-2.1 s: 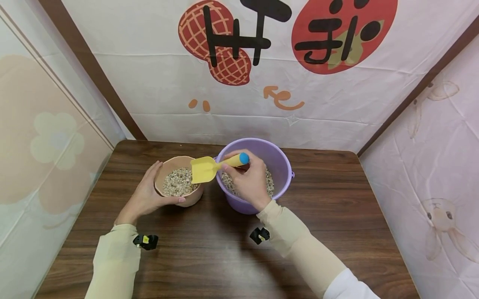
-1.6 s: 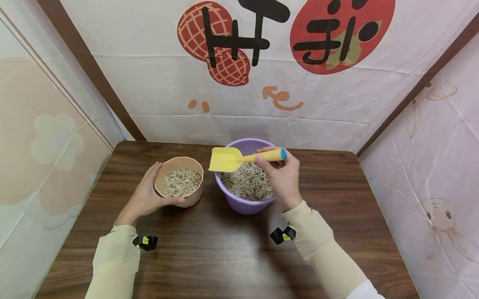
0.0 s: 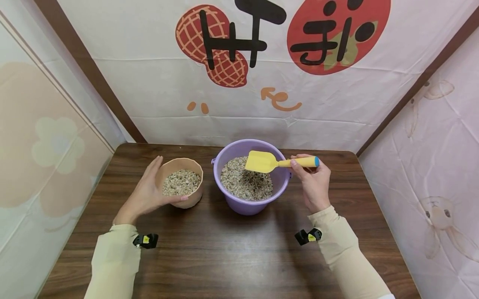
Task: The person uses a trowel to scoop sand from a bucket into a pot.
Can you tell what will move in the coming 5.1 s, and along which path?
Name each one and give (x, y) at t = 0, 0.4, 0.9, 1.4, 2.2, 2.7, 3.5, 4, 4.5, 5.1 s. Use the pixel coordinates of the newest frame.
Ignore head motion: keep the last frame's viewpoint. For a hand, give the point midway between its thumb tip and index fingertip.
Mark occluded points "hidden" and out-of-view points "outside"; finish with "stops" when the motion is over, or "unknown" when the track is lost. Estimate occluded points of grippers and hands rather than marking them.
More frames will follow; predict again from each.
yellow toy trowel with blue tip: (280, 164) (280, 165) (282, 165) (282, 166) (278, 163) (274, 160) (257, 162) (253, 168) (255, 167) (265, 163)
left hand: (164, 175) (192, 169) (215, 172) (216, 172) unknown
right hand: (283, 158) (283, 159) (285, 160) (282, 160) (273, 157) (269, 153) (253, 156) (250, 160) (257, 158) (272, 155)

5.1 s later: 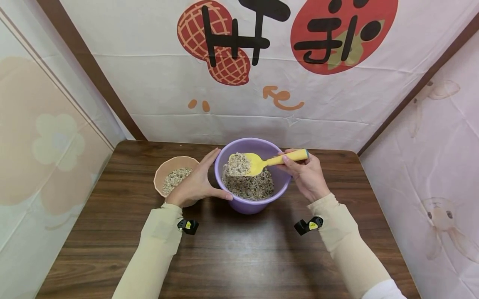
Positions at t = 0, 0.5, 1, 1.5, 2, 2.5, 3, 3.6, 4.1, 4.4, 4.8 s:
yellow toy trowel with blue tip: (266, 163) (276, 166) (277, 165) (277, 164) (277, 164) (274, 163) (252, 161) (221, 160) stops
right hand: (274, 155) (283, 158) (284, 158) (285, 158) (285, 157) (283, 156) (262, 153) (226, 150) (218, 151) stops

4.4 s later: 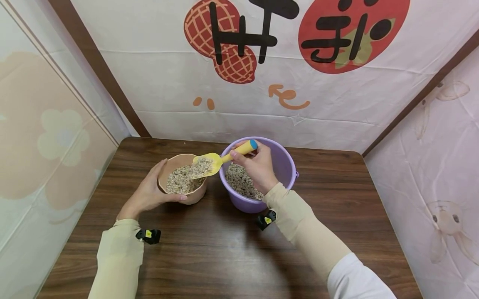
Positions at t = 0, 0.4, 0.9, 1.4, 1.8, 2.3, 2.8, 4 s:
yellow toy trowel with blue tip: (223, 159) (223, 160) (215, 164) (216, 161) (221, 159) (242, 155) (272, 154) (289, 163)
right hand: (223, 149) (220, 150) (210, 154) (208, 154) (217, 151) (246, 146) (278, 149) (293, 157)

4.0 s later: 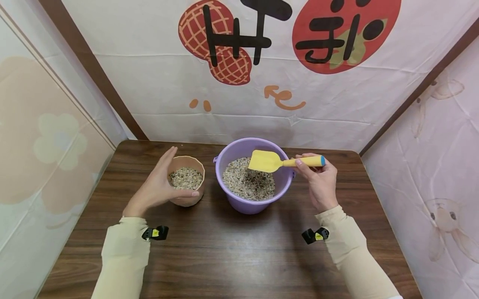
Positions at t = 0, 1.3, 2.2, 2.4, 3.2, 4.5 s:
yellow toy trowel with blue tip: (285, 163) (284, 169) (274, 171) (272, 171) (265, 167) (265, 168)
left hand: (178, 169) (219, 171) stops
right hand: (289, 157) (279, 162) (266, 166) (266, 165) (260, 161) (271, 160)

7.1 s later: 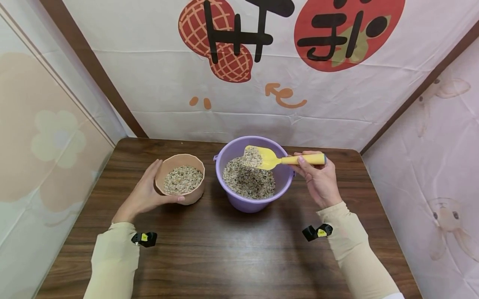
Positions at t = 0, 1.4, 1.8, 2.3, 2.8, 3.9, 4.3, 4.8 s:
yellow toy trowel with blue tip: (283, 160) (228, 148) (224, 149) (215, 154) (205, 153) (258, 150) (292, 151) (333, 154)
right hand: (291, 155) (229, 140) (223, 141) (212, 146) (199, 149) (266, 144) (301, 147) (342, 153)

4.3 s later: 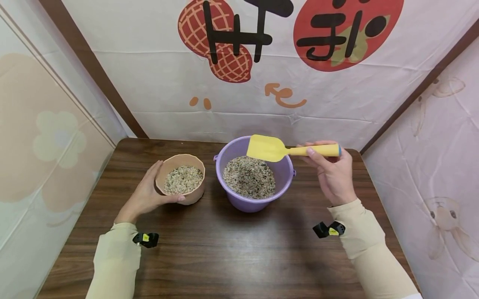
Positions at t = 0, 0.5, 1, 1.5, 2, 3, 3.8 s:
yellow toy trowel with blue tip: (291, 151) (332, 153) (335, 171) (328, 183) (324, 184) (323, 183) (320, 187)
right hand: (301, 147) (342, 152) (340, 169) (330, 181) (325, 182) (323, 183) (323, 192)

